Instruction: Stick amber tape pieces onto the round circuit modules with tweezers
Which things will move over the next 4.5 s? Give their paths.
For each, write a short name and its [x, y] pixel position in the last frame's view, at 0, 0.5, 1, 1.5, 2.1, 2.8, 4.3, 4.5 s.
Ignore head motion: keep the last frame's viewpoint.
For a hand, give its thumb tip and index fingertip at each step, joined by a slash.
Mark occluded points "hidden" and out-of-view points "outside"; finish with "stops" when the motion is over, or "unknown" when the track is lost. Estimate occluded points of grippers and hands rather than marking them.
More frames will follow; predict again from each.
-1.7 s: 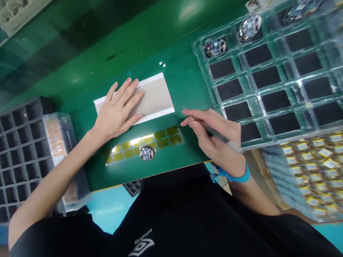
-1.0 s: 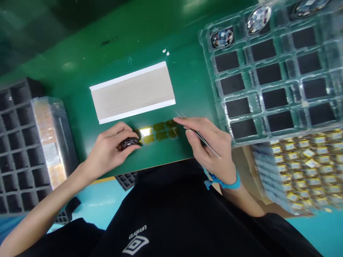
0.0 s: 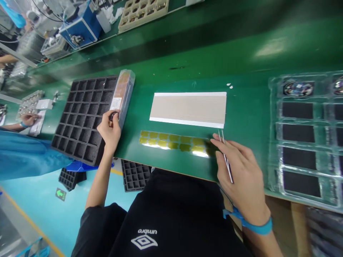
metal tweezers: [226, 157] [227, 155] [226, 156] [229, 158] [271, 154] [223, 158] [169, 140] [161, 138]
round circuit module: [113, 116] [148, 142] [147, 137] [145, 136] [180, 133] [151, 138] hidden hidden
clear strip of amber tape pieces: [174, 143] [181, 144] [180, 144] [180, 142] [192, 142] [186, 143] [178, 143] [178, 143]
left hand: [114, 113]/[117, 113] [150, 142]/[152, 143] [147, 136]/[149, 137] [145, 134]/[147, 136] [182, 133]/[185, 123] [149, 137]/[153, 137] [151, 145]/[155, 140] [152, 148]/[154, 140]
right hand: [215, 153]/[208, 137] [208, 153]/[211, 136] [207, 155]/[210, 137] [212, 155]/[214, 140] [261, 144]/[235, 144] [209, 158]/[209, 147] [163, 149]/[162, 139] [158, 143]/[154, 137]

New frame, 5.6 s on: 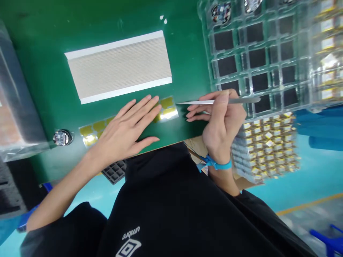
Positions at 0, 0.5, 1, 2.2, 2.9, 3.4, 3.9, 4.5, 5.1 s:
metal tweezers: [219, 102] [217, 90] hidden hidden hidden [160, 112] [149, 114] [147, 112] [151, 120]
round circuit module: [63, 137] [63, 137] [63, 137] [63, 137] [63, 137] [66, 137] [90, 144] [119, 143] [125, 144]
clear strip of amber tape pieces: [129, 122] [137, 118] [98, 48] [155, 118] [163, 115] stops
left hand: [157, 139]/[164, 107] [171, 124]/[167, 90] unknown
right hand: [218, 87]/[200, 102] [215, 76]/[193, 95] [191, 108]/[160, 103] unknown

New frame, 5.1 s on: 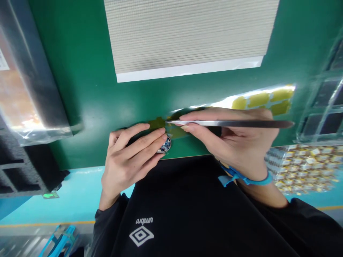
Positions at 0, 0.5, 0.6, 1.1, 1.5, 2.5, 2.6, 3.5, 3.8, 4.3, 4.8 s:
metal tweezers: [230, 124] [223, 136] [221, 135] [249, 118] [255, 109] [232, 118] [232, 123] [228, 136] [226, 134] [226, 130] [228, 128]
round circuit module: [163, 144] [164, 144] [164, 143] [128, 133] [112, 124] stops
left hand: [159, 147]/[165, 138] [160, 147]/[166, 137] [159, 147]/[165, 136] [137, 139]/[140, 124] [164, 141]/[170, 123] [162, 144]/[162, 129] [162, 146]/[162, 129] [159, 145]/[162, 132] [159, 144]/[161, 128] [158, 144]/[162, 128] [157, 142]/[161, 129]
right hand: [181, 121]/[181, 122] [181, 132]/[176, 129] [181, 133]/[177, 129] [189, 116]/[189, 117] [199, 107]/[199, 105] [191, 118]/[188, 122] [187, 123]/[187, 126] [186, 135]/[185, 129] [184, 133]/[184, 131] [183, 131]/[182, 129] [183, 129]/[184, 125]

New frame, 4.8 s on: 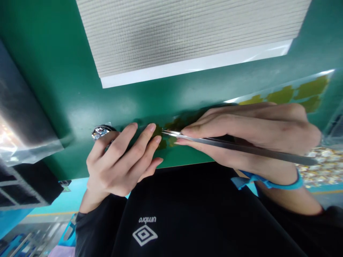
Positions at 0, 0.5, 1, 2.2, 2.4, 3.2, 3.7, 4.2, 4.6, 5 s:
metal tweezers: [238, 146] [240, 142] [244, 135] [253, 123] hidden hidden hidden hidden hidden hidden
round circuit module: [103, 135] [103, 135] [103, 135] [103, 135] [103, 135] [103, 140] [161, 148] stops
small amber tape piece: [158, 131] [158, 131] [158, 131] [154, 134] [162, 136] [176, 155] [166, 157] [157, 153] stops
left hand: [154, 153]/[158, 138] [154, 153]/[159, 138] [157, 156]/[160, 140] [162, 159]/[161, 142] [160, 159]/[160, 144] [112, 145]/[96, 134] [195, 172]/[149, 133] [182, 162]/[148, 141] [190, 169]/[148, 128] [192, 171]/[148, 130]
right hand: [182, 142]/[184, 138] [187, 147]/[194, 133] [173, 136]/[183, 141] [180, 125]/[182, 144] [204, 125]/[202, 138] unknown

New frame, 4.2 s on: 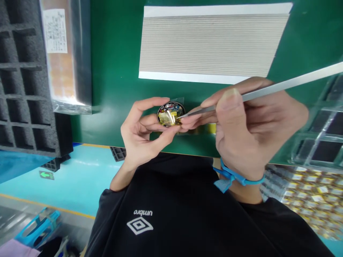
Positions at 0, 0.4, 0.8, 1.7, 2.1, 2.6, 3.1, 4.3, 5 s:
metal tweezers: [260, 93] [255, 92] [254, 94] [255, 92] [255, 93] [253, 93] [255, 93] [208, 116] [212, 127]
round circuit module: [171, 115] [171, 115] [172, 115] [171, 116] [171, 116] [171, 116] [171, 116] [187, 130] [181, 129]
small amber tape piece: [169, 118] [170, 118] [170, 118] [172, 119] [171, 119] [171, 119] [170, 119] hidden [173, 125]
left hand: [183, 129]/[168, 103] [188, 130]/[166, 102] [189, 131]/[166, 102] [184, 130]/[167, 104] [185, 130]/[166, 105] [185, 130]/[168, 106] [183, 129]/[169, 107] [181, 134]/[185, 121] [185, 135]/[175, 127]
right hand: [218, 93]/[204, 103] [217, 89]/[201, 103] [221, 90]/[205, 102] [225, 86]/[205, 105] [225, 87]/[208, 104] [219, 88]/[201, 104] [217, 83]/[194, 101] [170, 126]/[192, 135] [180, 132]/[187, 137]

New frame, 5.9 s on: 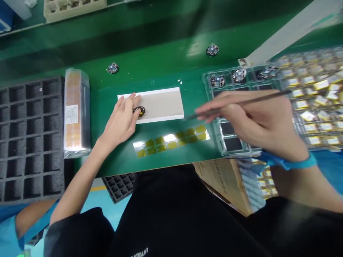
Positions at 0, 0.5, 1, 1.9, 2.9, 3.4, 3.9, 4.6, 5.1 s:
metal tweezers: [241, 104] [153, 63] [161, 44] hidden hidden hidden hidden [169, 96] [174, 101]
round circuit module: [139, 111] [130, 103] [130, 92] [124, 100] [125, 101] [119, 99] [138, 109] [136, 112] [136, 112]
small amber tape piece: [141, 114] [131, 105] [131, 94] hidden hidden hidden [138, 109] stops
round circuit module: [113, 69] [113, 69] [113, 69] [100, 69] [223, 95] stops
round circuit module: [213, 50] [213, 50] [213, 50] [213, 50] [195, 49] [249, 87] [239, 90] stops
left hand: [141, 115]/[138, 113] [130, 106]/[129, 108] [128, 89]/[127, 92] [126, 101]/[131, 93] [128, 101]/[131, 95] [123, 97]/[122, 93] [140, 108]/[136, 108] [137, 106]/[142, 110] [139, 109]/[142, 108]
right hand: [215, 107]/[199, 125] [144, 62]/[143, 76] [149, 46]/[142, 63] [98, 74]/[98, 63] [192, 57]/[199, 49] [236, 75]/[252, 76] unknown

